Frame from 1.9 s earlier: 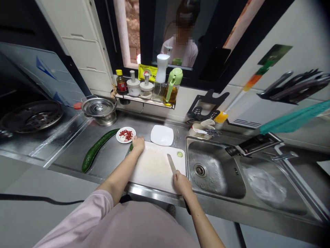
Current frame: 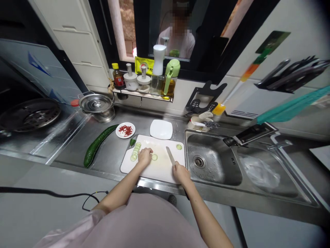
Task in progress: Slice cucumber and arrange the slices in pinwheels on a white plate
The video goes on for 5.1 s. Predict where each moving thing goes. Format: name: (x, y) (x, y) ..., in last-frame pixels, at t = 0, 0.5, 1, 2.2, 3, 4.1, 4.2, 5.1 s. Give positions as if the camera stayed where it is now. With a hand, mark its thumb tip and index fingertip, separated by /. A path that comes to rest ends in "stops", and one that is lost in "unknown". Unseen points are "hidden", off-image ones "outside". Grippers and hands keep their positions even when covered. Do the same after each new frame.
kitchen knife with black handle: (173, 163) (166, 170) (165, 172) (164, 171) (165, 173) (166, 175) (166, 174) (172, 168)
right hand: (174, 165)/(175, 166) (168, 172)/(169, 174) (167, 175)/(167, 176) (167, 173)/(166, 172) (167, 176)/(167, 175) (169, 179)/(169, 179) (170, 179)/(169, 179) (173, 170)/(174, 172)

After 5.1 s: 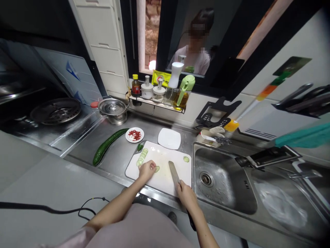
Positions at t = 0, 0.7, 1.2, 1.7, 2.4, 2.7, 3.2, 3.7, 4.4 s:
kitchen knife with black handle: (176, 180) (176, 180) (182, 179) (189, 181) (188, 176) (188, 174) stops
square white plate: (169, 138) (169, 138) (169, 138) (169, 138) (169, 138) (169, 138) (170, 139) (171, 138) (166, 162)
thin cucumber slice: (157, 169) (138, 165) stops
left hand: (156, 167)/(155, 166) (136, 164)/(136, 163) (135, 163)/(135, 159) (145, 165)/(145, 162) (152, 155)/(151, 152) (158, 144)/(157, 141) (159, 141)/(158, 139) (159, 141)/(159, 140) (149, 166)/(150, 162)
right hand: (178, 183)/(178, 185) (178, 182)/(178, 185) (183, 179)/(183, 182) (188, 176)/(188, 179) (187, 176)/(191, 177) (188, 174)/(192, 174) (181, 146)/(182, 146) (181, 147)/(180, 146) (175, 169)/(178, 170)

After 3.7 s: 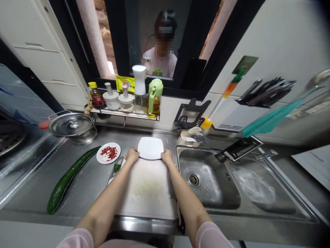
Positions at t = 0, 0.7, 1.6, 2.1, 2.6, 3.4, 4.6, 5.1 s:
square white plate: (151, 148) (147, 180) (144, 188) stops
thin cucumber slice: (113, 196) (113, 196) (113, 196) (112, 196) (126, 191) (141, 187) stops
left hand: (137, 154)/(138, 152) (128, 190)/(129, 184) (123, 199)/(124, 194) (111, 196)/(110, 193) (125, 191)/(122, 189) (138, 182)/(140, 189) (142, 189)/(139, 178) (142, 187)/(139, 176)
right hand: (163, 154)/(162, 153) (159, 184)/(163, 184) (165, 193)/(162, 192) (168, 202)/(166, 201) (155, 193)/(153, 190) (144, 188)/(140, 186) (144, 191)/(142, 190) (145, 188)/(144, 192)

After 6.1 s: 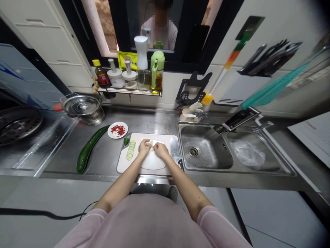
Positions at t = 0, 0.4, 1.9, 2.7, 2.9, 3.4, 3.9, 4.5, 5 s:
thin cucumber slice: (128, 157) (128, 157) (128, 157) (128, 157) (128, 157) (128, 157) (128, 158) (127, 155) (147, 151)
left hand: (151, 145)/(149, 140) (150, 145)/(150, 140) (152, 145)/(152, 142) (151, 145)/(151, 142) (151, 145)/(151, 142) (133, 149)/(133, 146) (128, 158)/(125, 156) (130, 153)/(128, 153) (144, 149)/(142, 145)
right hand: (155, 146)/(154, 148) (155, 145)/(155, 146) (154, 147)/(154, 147) (154, 149)/(153, 147) (154, 148)/(154, 147) (165, 151)/(163, 148) (168, 158)/(166, 154) (166, 157)/(164, 154) (152, 146)/(150, 144)

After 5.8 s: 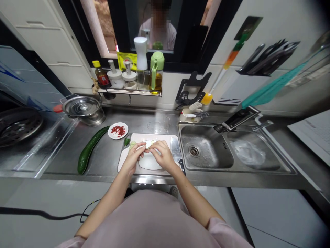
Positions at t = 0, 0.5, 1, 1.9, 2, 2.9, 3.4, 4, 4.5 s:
thin cucumber slice: (147, 149) (148, 146) (149, 146) (152, 143) (152, 143) (152, 145) (152, 145) (154, 145) (155, 145)
right hand: (151, 149)/(149, 150) (151, 150)/(151, 152) (152, 149)/(151, 151) (156, 143)/(156, 143) (156, 143)/(155, 143) (155, 143)/(154, 143) (155, 143)/(155, 142) (159, 141)/(160, 141) (159, 144)/(161, 143)

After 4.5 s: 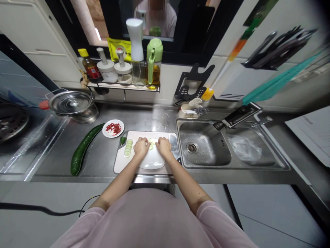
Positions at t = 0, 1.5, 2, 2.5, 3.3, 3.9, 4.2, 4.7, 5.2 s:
thin cucumber slice: (127, 154) (127, 154) (127, 154) (127, 154) (144, 148) (149, 143) (149, 145) (149, 146) (152, 147)
left hand: (150, 142)/(148, 142) (128, 156)/(128, 156) (124, 157)/(121, 157) (127, 156)/(123, 155) (142, 148)/(139, 146) (146, 142)/(147, 142) (149, 143)/(147, 139) (149, 144)/(145, 137) (152, 145)/(148, 139)
right hand: (157, 142)/(158, 141) (173, 154)/(173, 156) (169, 158)/(168, 159) (167, 160)/(166, 160) (155, 148)/(153, 145) (152, 143)/(151, 145) (152, 146)/(150, 147) (152, 145)/(152, 148) (155, 147)/(154, 149)

